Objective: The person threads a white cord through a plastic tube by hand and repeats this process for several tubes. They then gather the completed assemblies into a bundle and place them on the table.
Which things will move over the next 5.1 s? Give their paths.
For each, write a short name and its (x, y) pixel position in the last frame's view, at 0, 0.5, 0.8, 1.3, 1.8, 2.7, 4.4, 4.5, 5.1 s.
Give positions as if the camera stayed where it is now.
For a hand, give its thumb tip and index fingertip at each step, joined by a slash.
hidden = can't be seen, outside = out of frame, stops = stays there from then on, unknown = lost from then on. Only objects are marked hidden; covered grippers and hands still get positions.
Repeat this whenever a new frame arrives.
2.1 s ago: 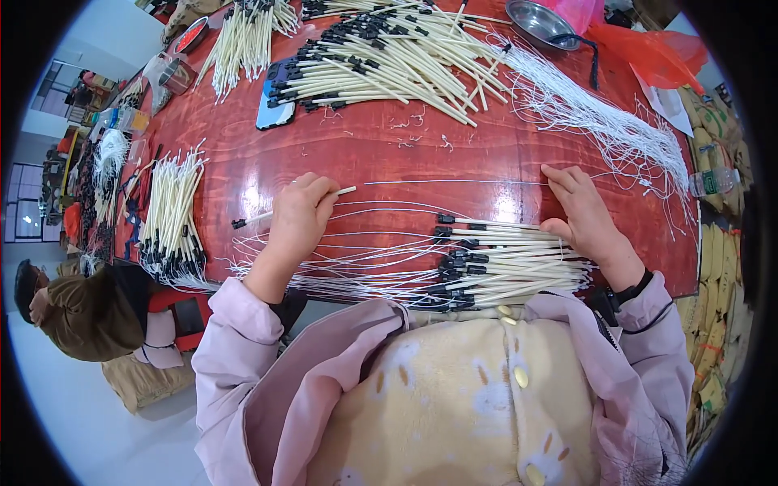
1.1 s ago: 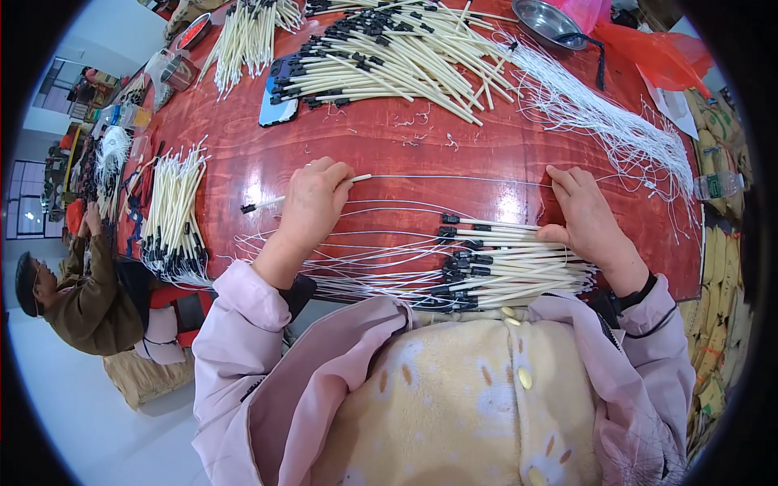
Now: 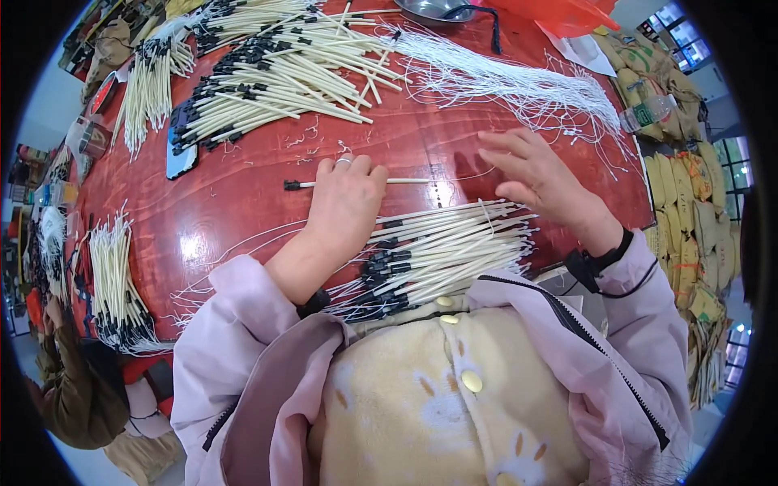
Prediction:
cream plastic tube with black tip: (359, 181) (368, 185) (389, 186) (387, 187) (373, 185) (370, 183) (393, 182) (397, 179) hidden
white cord: (468, 176) (466, 187) (470, 195) (458, 161) (450, 154) (445, 149) (285, 205) (290, 204) hidden
left hand: (374, 197)/(376, 184) (382, 194)/(389, 182) (404, 193)/(406, 182) (406, 189)/(406, 179) (387, 183)/(388, 176) (385, 183)/(392, 175) (199, 224)/(197, 226) (166, 247)/(163, 248) (434, 297)/(427, 196)
right hand: (498, 196)/(483, 151) (490, 240)/(479, 172) (466, 237)/(450, 161) (485, 215)/(467, 178) (477, 220)/(461, 175) (471, 226)/(454, 175) (451, 168)/(449, 162) (456, 166)/(454, 160) (523, 193)/(518, 150)

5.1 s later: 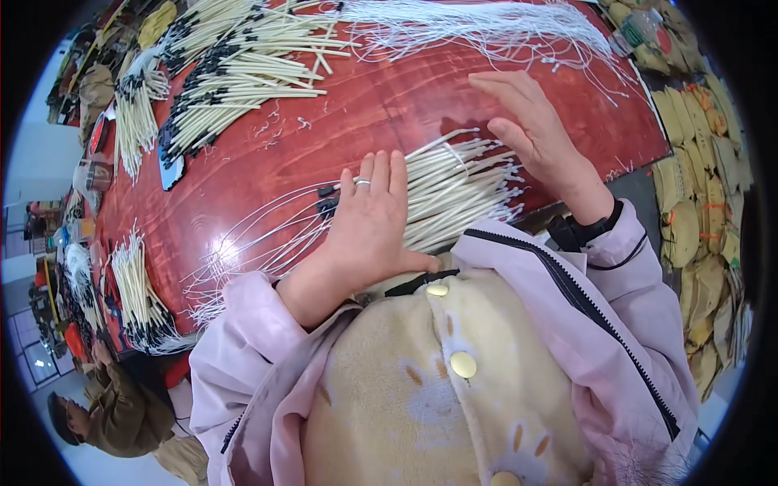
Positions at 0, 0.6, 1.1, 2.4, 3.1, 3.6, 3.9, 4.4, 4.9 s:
bundle of corded tubes: (419, 200) (422, 222) (423, 227) (432, 228) (433, 235) (250, 146) (258, 148) hidden (81, 328)
left hand: (420, 254)/(391, 150) (411, 252)/(408, 202) (409, 243)/(413, 219) (410, 245)/(413, 223) (415, 253)/(421, 226) (287, 147)/(271, 133) (304, 155)/(284, 139) (102, 445)/(98, 436) (102, 335)/(94, 335)
right hand: (490, 126)/(477, 83) (495, 179)/(488, 125) (521, 182)/(501, 132) (520, 151)/(497, 117) (542, 146)/(508, 105) (513, 157)/(481, 126) (501, 163)/(473, 137) (448, 200)/(440, 184) (429, 204)/(430, 193)

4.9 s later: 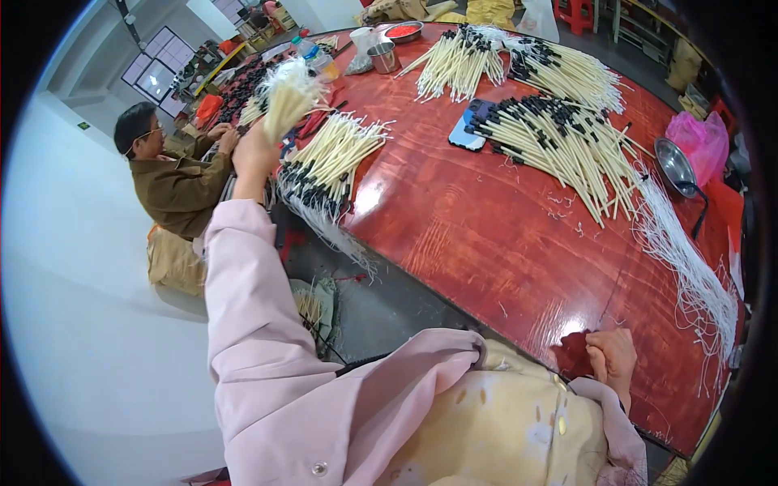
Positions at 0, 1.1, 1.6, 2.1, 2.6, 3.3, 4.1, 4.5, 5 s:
bundle of corded tubes: (277, 119) (344, 154) stops
white cord: hidden hidden hidden hidden hidden hidden (664, 284) (655, 279) (624, 325)
left hand: (266, 141)/(258, 133) (329, 120)/(298, 100) (352, 59)/(333, 58) outside/(570, 449) (343, 5)/(349, 8) (638, 255)/(635, 243) (620, 300)/(618, 299) (652, 266)/(649, 261) (545, 258)/(540, 252)
right hand: (587, 347)/(592, 343) (570, 343)/(577, 333) (575, 354)/(582, 346) (571, 360)/(577, 353) (575, 363)/(585, 352) (643, 337)/(661, 311) (631, 310)/(640, 291) (648, 292)/(651, 293) (628, 335)/(636, 320)

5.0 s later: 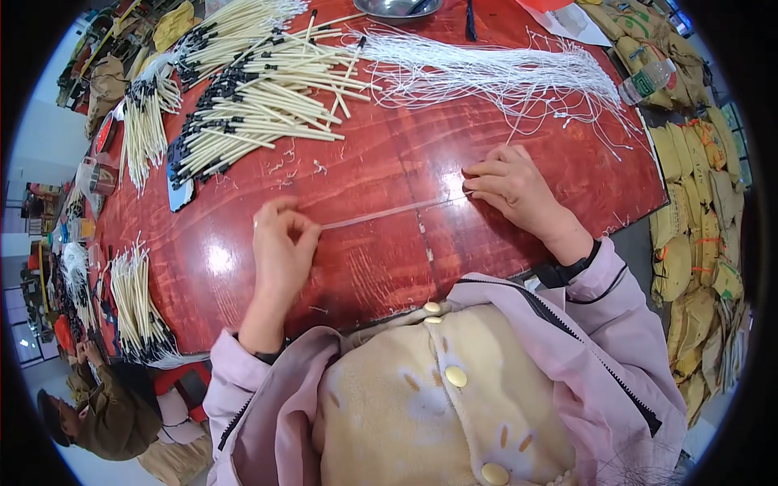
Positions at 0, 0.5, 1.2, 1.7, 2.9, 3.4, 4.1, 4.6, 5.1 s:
white cord: (462, 197) (433, 188) (408, 212) (405, 220) (400, 225) (402, 225) (404, 231) (392, 229) (402, 222)
cream plastic tube with black tip: hidden hidden hidden hidden (249, 288) (246, 283) (294, 262) (278, 266) (242, 298)
left hand: (318, 224)/(309, 225) (311, 250)/(304, 252) (282, 209)/(269, 192) (265, 138)/(273, 127) (279, 270)/(278, 258) (277, 263)/(276, 248) (310, 238)/(304, 232) (295, 236)/(284, 234) (269, 269)/(267, 266)
right hand: (478, 196)/(474, 177) (460, 239)/(449, 166) (474, 263)/(463, 195) (472, 256)/(462, 194) (463, 254)/(458, 190) (464, 254)/(459, 191) (467, 241)/(465, 185) (465, 243)/(461, 189) (466, 247)/(460, 194)

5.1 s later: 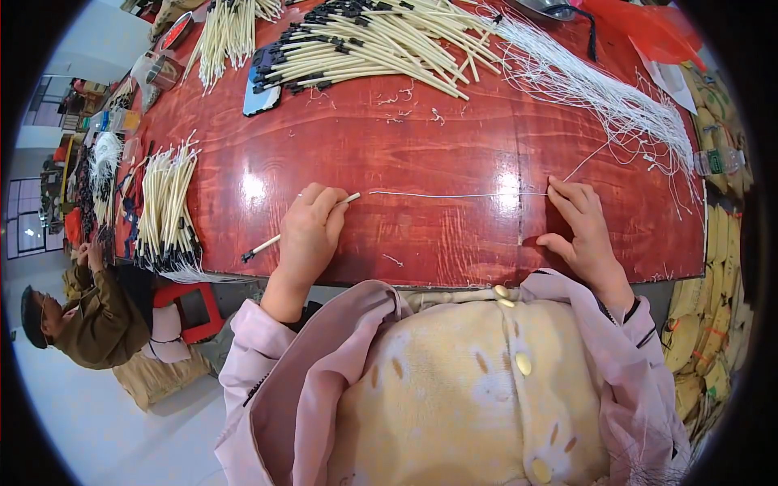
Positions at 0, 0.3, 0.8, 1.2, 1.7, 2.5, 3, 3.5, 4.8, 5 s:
white cord: (529, 194) (527, 192) (529, 192) (508, 200) (499, 215) (312, 278) (341, 284) stops
cream plastic tube with black tip: (300, 226) (304, 223) (318, 212) (441, 205) (445, 214) (454, 279) (463, 281) stops
white cord: hidden hidden hidden hidden hidden (588, 120) (558, 170) (561, 170) (547, 191) (544, 189)
left hand: (342, 203)/(340, 199) (347, 204)/(347, 198) (365, 199)/(366, 196) (481, 221)/(478, 213) (342, 216)/(333, 213) (421, 276)/(429, 267) (476, 155)/(481, 124) (452, 136)/(448, 118) (426, 118)/(422, 106) (444, 96)/(449, 90)
right hand: (542, 242)/(552, 191) (538, 242)/(550, 190) (537, 245)/(552, 189) (497, 233)/(508, 169) (499, 218)/(504, 214) (568, 146)/(582, 112) (551, 214)/(572, 163) (551, 215)/(571, 166) (549, 251)/(568, 189) (546, 248)/(565, 187)

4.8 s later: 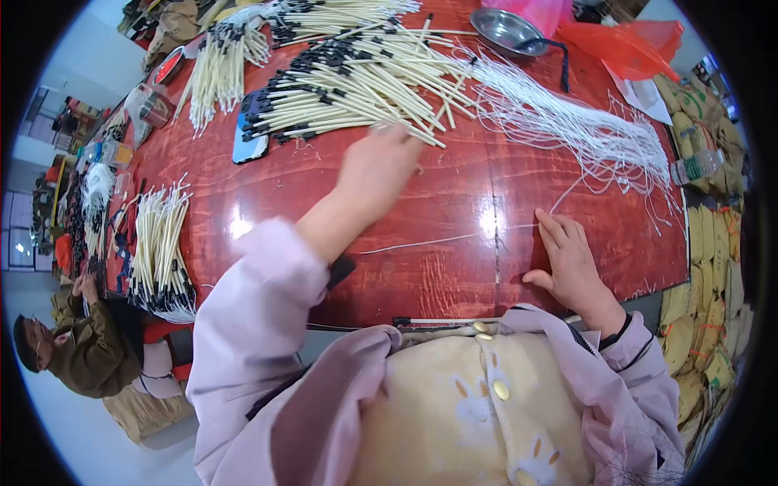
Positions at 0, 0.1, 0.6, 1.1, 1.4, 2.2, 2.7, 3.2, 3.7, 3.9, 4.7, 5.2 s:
white cord: (523, 226) (520, 224) (520, 220) (514, 220) (515, 219) (521, 219) (493, 211) (476, 243) (356, 308) (310, 321) (392, 313) (392, 313)
cream plastic tube with black tip: hidden hidden (337, 179) (283, 272) (283, 266) (303, 251) (409, 224) (423, 254) (473, 307) stops
white cord: hidden hidden hidden hidden hidden hidden hidden hidden hidden (553, 150) (521, 209) (521, 210)
left hand: (404, 167)/(399, 156) (420, 143)/(425, 138) (396, 169)/(397, 161) (326, 254)/(328, 246) (332, 251)/(335, 242) (353, 242)/(356, 235) (454, 249)/(459, 225) (299, 223)/(294, 220) (289, 288)/(276, 268) (413, 311)/(418, 288) (455, 201)/(454, 189) (432, 207)/(422, 211)
right hand: (527, 283)/(543, 222) (524, 281)/(540, 221) (522, 275)/(543, 217) (520, 273)/(542, 216) (520, 273)/(542, 217) (529, 273)/(540, 219) (491, 257)/(490, 201) (485, 249)/(486, 246) (537, 252)/(540, 217) (528, 188)/(540, 147) (515, 255)/(525, 208) (518, 255)/(526, 208)

